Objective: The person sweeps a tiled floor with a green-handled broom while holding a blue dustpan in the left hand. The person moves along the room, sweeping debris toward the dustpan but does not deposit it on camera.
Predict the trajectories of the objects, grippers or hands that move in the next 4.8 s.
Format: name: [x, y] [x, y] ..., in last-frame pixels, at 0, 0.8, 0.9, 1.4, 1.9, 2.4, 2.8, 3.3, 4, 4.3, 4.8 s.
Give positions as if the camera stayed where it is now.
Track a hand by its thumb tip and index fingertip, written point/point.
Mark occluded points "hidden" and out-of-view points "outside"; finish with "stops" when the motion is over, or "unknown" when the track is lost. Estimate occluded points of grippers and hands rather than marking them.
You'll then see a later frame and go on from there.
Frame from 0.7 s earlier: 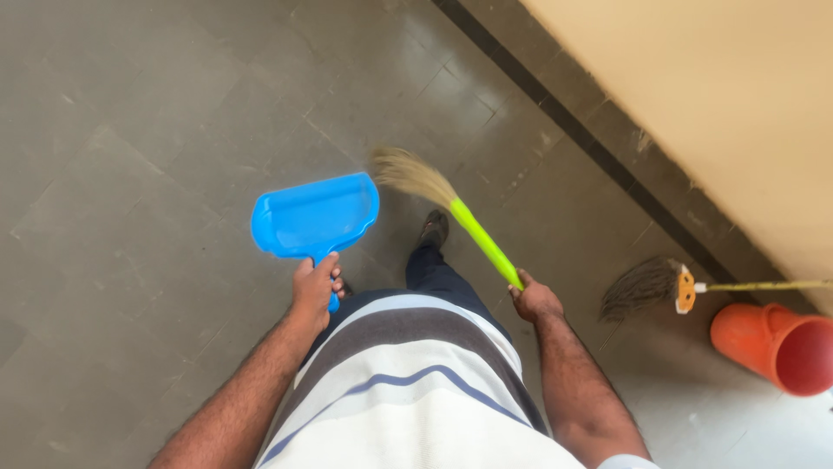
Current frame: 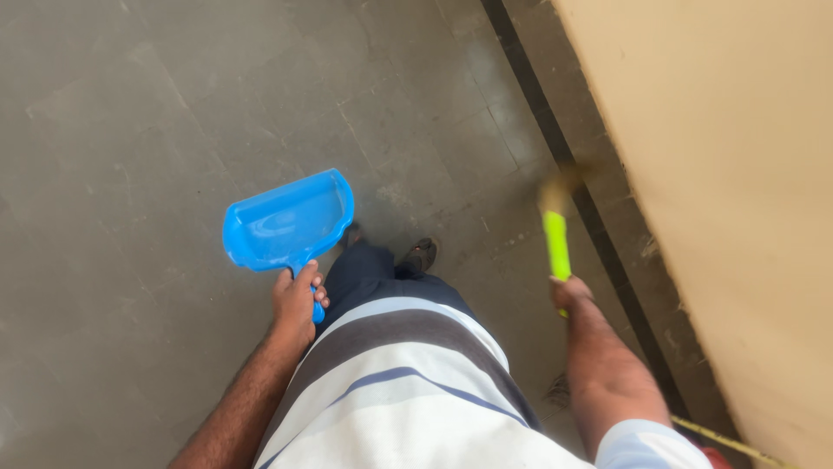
blue plastic dustpan: [289, 225] [303, 82] [284, 64] [276, 27] [225, 7] outside outside outside outside outside outside
green-handled grass broom: [556, 221] [577, 137] [568, 135] [411, 19] outside outside outside outside outside outside outside
left hand: [315, 263]/[313, 268] [320, 121]/[317, 131] [307, 104]/[304, 114] [300, 65]/[299, 76] [268, 36]/[268, 48] outside outside/[335, 10] outside outside outside outside
right hand: [545, 271]/[562, 274] [554, 185]/[557, 194] [545, 169]/[543, 184] [468, 88]/[484, 83] [511, 36]/[520, 53] outside outside outside outside outside outside

